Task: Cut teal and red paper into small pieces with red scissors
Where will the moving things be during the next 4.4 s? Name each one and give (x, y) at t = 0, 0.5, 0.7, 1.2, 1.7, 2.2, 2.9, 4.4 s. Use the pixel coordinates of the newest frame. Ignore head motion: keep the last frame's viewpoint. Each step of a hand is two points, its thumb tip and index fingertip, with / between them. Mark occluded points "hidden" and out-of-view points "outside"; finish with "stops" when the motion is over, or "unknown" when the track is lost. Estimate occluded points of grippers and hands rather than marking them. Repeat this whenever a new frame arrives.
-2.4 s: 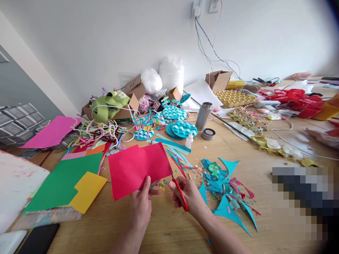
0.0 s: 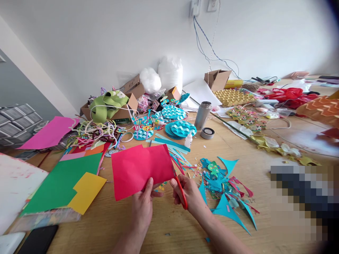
left hand: (154, 179)/(147, 170) (153, 178)/(147, 170) (154, 179)/(147, 170) (154, 179)/(151, 173) (154, 179)/(147, 170) (154, 180)/(152, 174) (156, 181)/(151, 174) (158, 183)/(154, 176)
right hand: (167, 181)/(176, 188) (167, 181)/(176, 188) (167, 180)/(177, 188) (167, 179)/(177, 187) (168, 181)/(175, 188) (170, 178)/(176, 187) (169, 177)/(178, 186) (172, 176)/(178, 185)

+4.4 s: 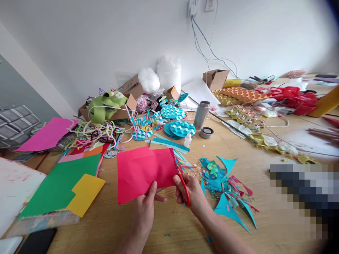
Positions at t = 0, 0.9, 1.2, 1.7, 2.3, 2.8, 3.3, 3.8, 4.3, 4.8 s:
red paper sheet: (147, 173) (149, 172) (149, 172) (150, 173) (151, 174) (152, 174) (153, 174) (153, 174) (155, 175) (156, 175)
red scissors: (183, 185) (185, 183) (185, 183) (186, 182) (186, 182) (188, 181) (189, 180) (188, 180) stops
left hand: (157, 183)/(153, 177) (158, 184)/(154, 176) (159, 184)/(155, 178) (160, 185)/(155, 177) (161, 185)/(157, 178) (162, 186)/(158, 179) (162, 186)/(158, 176) (162, 186)/(158, 176) (164, 188)/(158, 177) (165, 188)/(160, 178)
right hand: (171, 176)/(178, 185) (171, 175)/(178, 182) (172, 175)/(180, 183) (175, 172)/(181, 183) (175, 172)/(181, 183) (176, 172)/(181, 181) stops

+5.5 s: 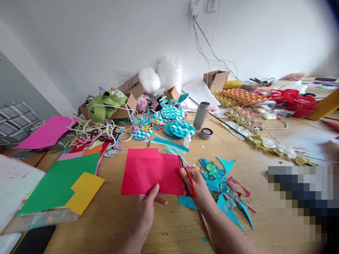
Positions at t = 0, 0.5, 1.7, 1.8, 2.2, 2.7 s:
red paper sheet: (152, 174) (91, 176) (82, 185) stops
red scissors: (189, 177) (202, 173) (217, 166) (218, 166) (217, 166) (215, 167)
left hand: (160, 185)/(155, 177) (109, 175)/(111, 171) (176, 163)/(180, 165) (177, 163)/(180, 164) (175, 162)/(178, 164) (174, 167)/(179, 170)
right hand: (179, 168)/(182, 180) (199, 163)/(196, 171) (209, 157)/(208, 165) (211, 158)/(208, 164) (209, 158)/(207, 165) (206, 158)/(206, 166)

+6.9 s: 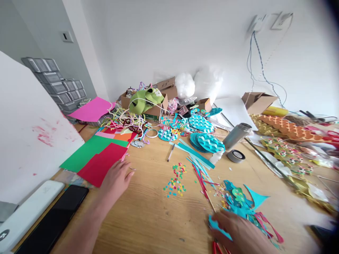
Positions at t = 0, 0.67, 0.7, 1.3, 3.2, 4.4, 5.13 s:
red paper sheet: (103, 163) (103, 163) (103, 163) (103, 159) (153, 200) (154, 217) (155, 219)
yellow paper piece: hidden (115, 166) (115, 166) (115, 166) (115, 166) (108, 161) (150, 215)
left hand: (132, 171)/(133, 164) (148, 176)/(153, 169) (146, 174)/(152, 168) (113, 169)/(109, 161) (141, 224)/(140, 214) (100, 172)/(104, 169) (122, 183)/(119, 176)

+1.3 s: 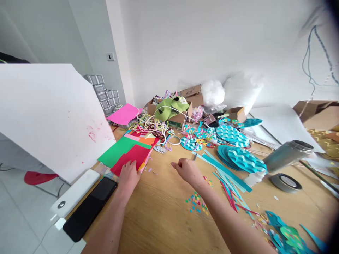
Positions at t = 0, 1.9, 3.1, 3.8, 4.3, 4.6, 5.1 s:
red paper sheet: (131, 159) (177, 210) (174, 229) stops
yellow paper piece: (141, 167) (141, 167) (135, 161) (170, 225) stops
green paper sheet: (117, 151) (117, 151) (117, 151) (117, 151) (124, 155) (124, 155) (120, 152)
left hand: (138, 169)/(135, 161) (163, 232)/(162, 220) (128, 170)/(131, 168) (145, 185)/(143, 178) (136, 169)/(133, 168) (139, 167)/(133, 168) (127, 160)/(126, 161)

